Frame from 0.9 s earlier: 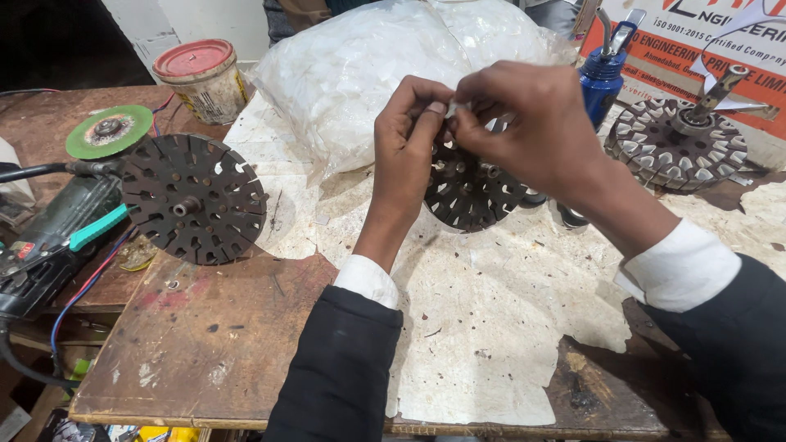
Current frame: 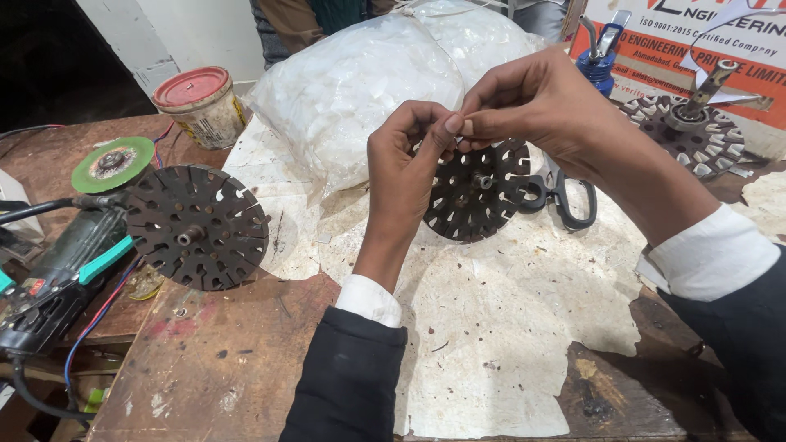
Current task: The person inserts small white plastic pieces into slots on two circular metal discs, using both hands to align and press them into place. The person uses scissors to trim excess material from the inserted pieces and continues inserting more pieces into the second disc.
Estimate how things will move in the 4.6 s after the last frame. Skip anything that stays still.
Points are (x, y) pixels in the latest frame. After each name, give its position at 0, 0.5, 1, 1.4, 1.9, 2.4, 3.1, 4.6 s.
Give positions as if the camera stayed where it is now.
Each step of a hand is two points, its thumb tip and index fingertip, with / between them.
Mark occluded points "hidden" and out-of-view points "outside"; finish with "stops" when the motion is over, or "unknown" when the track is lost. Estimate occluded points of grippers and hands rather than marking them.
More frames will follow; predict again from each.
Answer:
small white plastic piece: (463, 128) (460, 133) (439, 160) (454, 151) (460, 147) (466, 146) hidden hidden
left hand: (458, 116)/(457, 121) (453, 121)/(453, 124) (411, 119)/(414, 132) (441, 147)/(452, 158) (454, 167)/(458, 152) (458, 161)/(464, 153) (465, 159)/(441, 142) (461, 155)/(448, 147)
right hand: (466, 122)/(462, 118) (468, 128)/(458, 123) (459, 163)/(454, 150) (461, 155)/(463, 136) (467, 146)/(467, 133) (473, 148)/(471, 131) (464, 174)/(465, 109) (456, 198)/(451, 116)

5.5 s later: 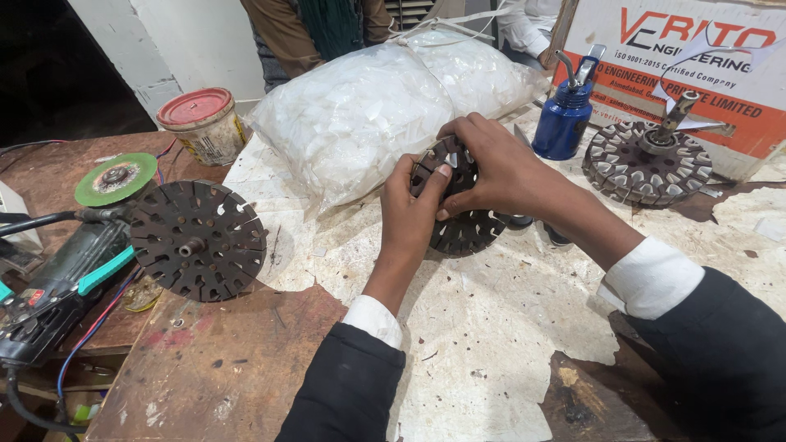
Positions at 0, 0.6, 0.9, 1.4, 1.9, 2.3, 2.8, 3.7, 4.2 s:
left hand: (446, 168)/(440, 173) (459, 179)/(437, 162) (457, 176)/(440, 165) (454, 178)/(443, 167) (450, 170)/(441, 177) (457, 176)/(446, 171) (454, 173)/(441, 172) (449, 169)/(439, 171) (411, 152)/(434, 168)

